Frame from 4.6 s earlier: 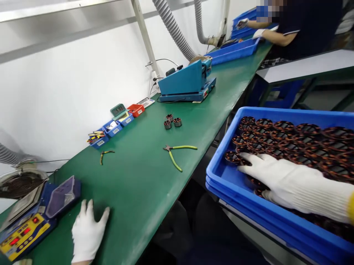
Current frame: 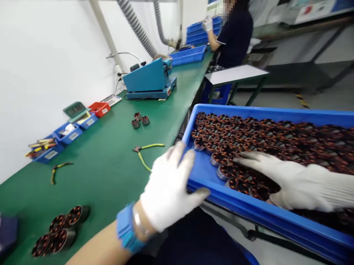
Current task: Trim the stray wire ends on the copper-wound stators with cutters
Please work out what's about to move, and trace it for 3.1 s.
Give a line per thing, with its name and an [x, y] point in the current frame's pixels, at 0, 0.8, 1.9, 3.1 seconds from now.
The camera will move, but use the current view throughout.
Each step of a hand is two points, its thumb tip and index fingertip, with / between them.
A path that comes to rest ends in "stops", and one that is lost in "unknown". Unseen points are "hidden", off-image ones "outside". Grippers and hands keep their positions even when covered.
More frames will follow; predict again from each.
bunch of copper-wound stators: [243, 175] [247, 169] [242, 173] [225, 167]
left hand: [203, 189]/[193, 152] [249, 185]/[232, 152] [243, 186]/[233, 152] [221, 173]/[213, 152]
right hand: [268, 192]/[238, 156] [263, 185]/[239, 161] [260, 187]/[237, 167] [243, 186]/[219, 165]

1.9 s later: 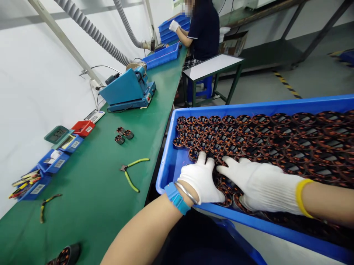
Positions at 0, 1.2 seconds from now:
bunch of copper-wound stators: [224, 184] [208, 178]
left hand: [226, 199]/[214, 160] [204, 186]/[196, 162]
right hand: [244, 194]/[221, 173] [230, 192]/[206, 172]

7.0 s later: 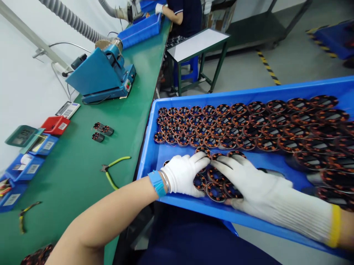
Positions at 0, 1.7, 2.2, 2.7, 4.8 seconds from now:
bunch of copper-wound stators: [217, 177] [215, 176] [143, 215] [87, 245] outside
left hand: [208, 197]/[210, 160] [213, 192]/[214, 166] unknown

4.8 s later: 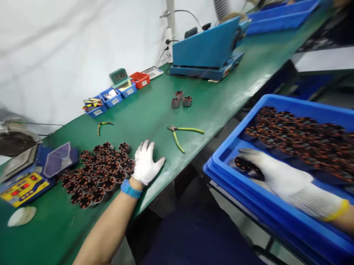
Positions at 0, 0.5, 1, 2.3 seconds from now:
small bunch of copper-wound stators: [250, 168] [195, 166] [149, 164] [120, 162]
left hand: [162, 158]/[154, 144] [201, 189]/[181, 151] [148, 180]/[142, 175] [118, 190]/[116, 185]

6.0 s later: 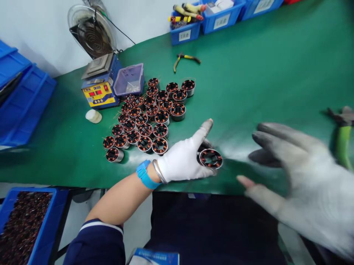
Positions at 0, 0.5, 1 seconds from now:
single copper-wound stator: [210, 159] [213, 164] [213, 167]
left hand: [219, 174]/[210, 118] [220, 169]/[223, 162] [217, 167]/[217, 165]
right hand: [233, 170]/[235, 142] [240, 171]/[226, 166] [237, 170]/[225, 161]

